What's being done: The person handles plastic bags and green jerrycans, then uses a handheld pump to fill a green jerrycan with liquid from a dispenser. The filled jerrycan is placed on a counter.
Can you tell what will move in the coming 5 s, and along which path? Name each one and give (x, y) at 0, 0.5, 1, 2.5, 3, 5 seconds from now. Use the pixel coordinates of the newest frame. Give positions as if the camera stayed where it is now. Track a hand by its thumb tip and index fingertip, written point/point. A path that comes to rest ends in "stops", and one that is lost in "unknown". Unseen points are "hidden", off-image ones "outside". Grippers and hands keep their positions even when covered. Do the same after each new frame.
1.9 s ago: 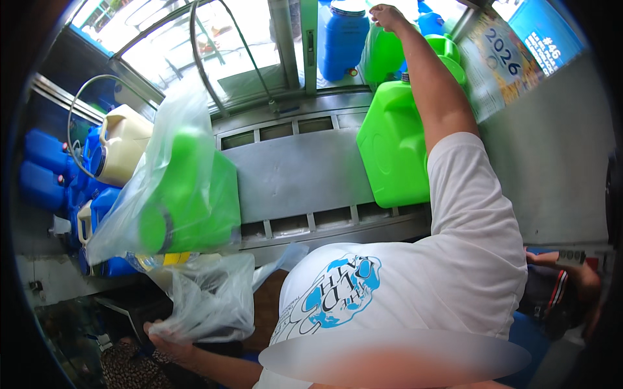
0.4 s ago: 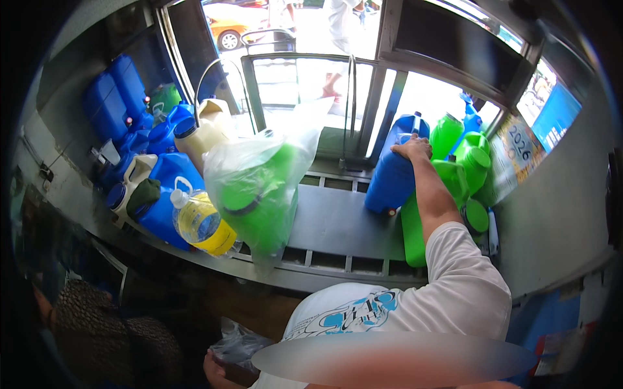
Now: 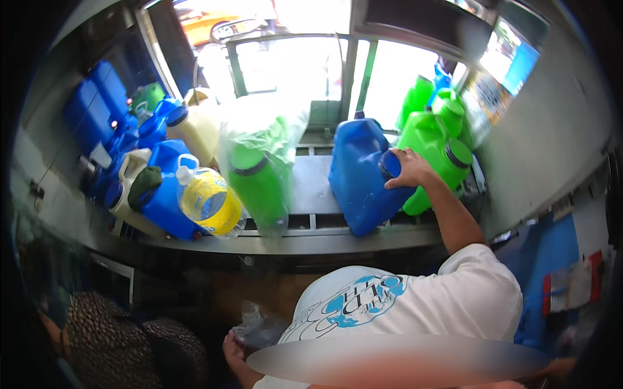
blue jerrycan: (368, 177) (364, 187) (417, 286) outside outside hidden
clear plastic bag: (258, 327) (281, 310) (322, 295) (492, 363) (501, 378) outside
left hand: (230, 331)/(234, 332) (259, 301)/(261, 304) (317, 273)/(316, 275) (504, 355)/(501, 354) (507, 378)/(506, 375) outside
right hand: (388, 184)/(396, 148) (365, 159)/(373, 142) (427, 303)/(432, 289) outside outside unknown

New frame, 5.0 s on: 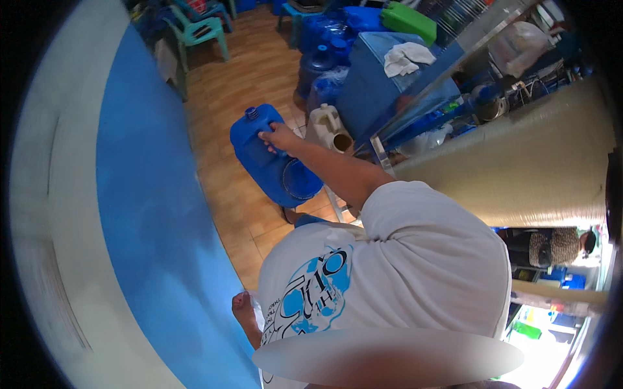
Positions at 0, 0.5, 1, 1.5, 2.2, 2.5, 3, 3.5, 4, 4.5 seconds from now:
blue jerrycan: (273, 158) (291, 77) (304, 30) (348, 21) (362, 26) (344, 13) (344, 13) (344, 13) (344, 13) (343, 21)
clear plastic bag: (258, 311) (220, 228) (201, 164) (201, 119) (206, 63) (215, 45) (236, 25) (222, 25) (222, 23) (223, 12)
left hand: (247, 292)/(247, 296) (236, 223)/(236, 231) (201, 145)/(201, 151) (209, 116)/(203, 120) (211, 49)/(210, 50) (228, 31)/(227, 34) (242, 10)/(244, 12) (212, 16)/(212, 17) (215, 16)/(213, 18) (218, 5)/(215, 8)
right hand: (260, 133)/(263, 134) (285, 52)/(288, 57) (325, 8)/(320, 12) (384, 6)/(382, 5) (391, 19)/(390, 23) (361, 9)/(362, 12) (250, 24)/(252, 24) (336, 17)/(338, 19) (397, 23)/(400, 35) (385, 29)/(386, 37)

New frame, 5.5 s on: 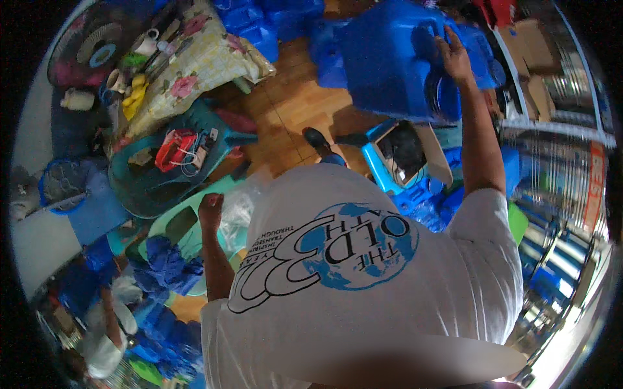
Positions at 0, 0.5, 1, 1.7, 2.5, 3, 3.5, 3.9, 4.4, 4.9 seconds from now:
blue jerrycan: (399, 63) (393, 42) (399, 28) hidden hidden hidden hidden hidden hidden hidden
clear plastic bag: (241, 209) (258, 223) (269, 223) (312, 316) outside outside (344, 374) outside outside outside
left hand: (222, 196)/(217, 195) (244, 226)/(235, 227) (264, 232)/(261, 231) (340, 307)/(327, 320) outside outside/(385, 388) (374, 368)/(373, 366) outside outside outside
right hand: (437, 41)/(443, 31) (410, 17)/(415, 9) (327, 55)/(314, 43) (294, 330)/(292, 326) outside outside (317, 388)/(315, 385) outside outside outside

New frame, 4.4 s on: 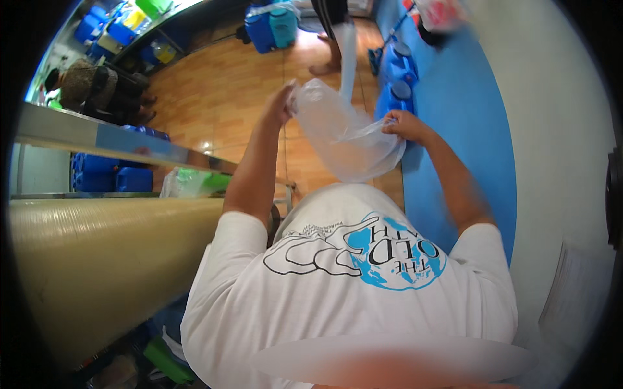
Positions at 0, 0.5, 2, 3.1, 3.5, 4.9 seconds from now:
clear plastic bag: (346, 134) (311, 78) (205, 23) (180, 4) outside outside
left hand: (292, 81)/(293, 84) (279, 97)/(276, 87) (188, 57)/(188, 57) (165, 16)/(163, 22) outside outside
right hand: (387, 116)/(387, 119) (372, 99)/(370, 98) outside outside outside outside

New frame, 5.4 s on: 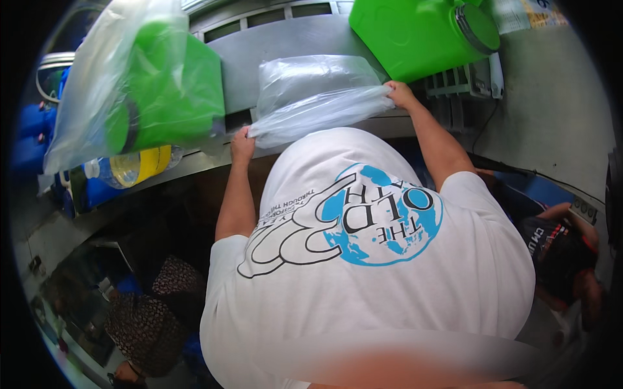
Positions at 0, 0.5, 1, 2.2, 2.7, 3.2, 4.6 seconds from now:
clear plastic bag: (319, 101) (327, 110) (339, 105) (353, 117) (341, 100) (341, 100) (307, 134)
green jerrycan with dark-rimmed cap: (423, 34) (423, 34) (423, 34) hidden hidden (384, 98) (336, 83)
left hand: (251, 133)/(250, 125) (262, 134)/(268, 131) (270, 136)/(278, 137) (333, 141)/(331, 128) (306, 75)/(298, 65) (336, 160)/(338, 139) (271, 120)/(269, 117)
right hand: (381, 94)/(381, 89) (392, 104)/(386, 104) (420, 80)/(410, 76) unknown

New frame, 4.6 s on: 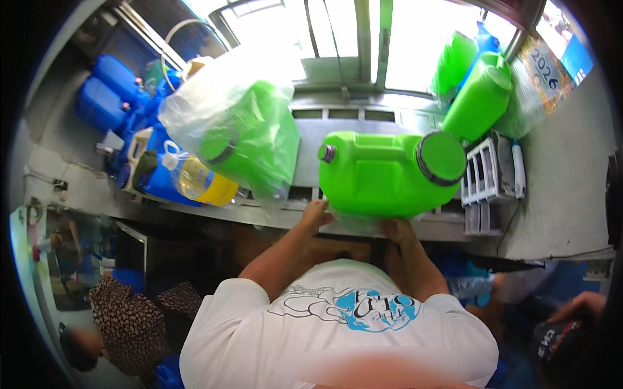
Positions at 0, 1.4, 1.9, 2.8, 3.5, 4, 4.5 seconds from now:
clear plastic bag: (355, 224) (376, 231) (377, 227) hidden (390, 223) (395, 126) (433, 141)
left hand: (329, 203)/(328, 200) (331, 215)/(332, 219) (327, 207)/(328, 213) (328, 191)/(330, 197) (324, 186)/(321, 188) (271, 114)/(275, 112) (286, 2)/(287, 10)
right hand: (391, 215)/(387, 216) (419, 215)/(418, 214) (422, 198)/(419, 201) (417, 174)/(417, 176) (441, 167)/(443, 163) (510, 116)/(510, 109) (556, 68)/(549, 59)

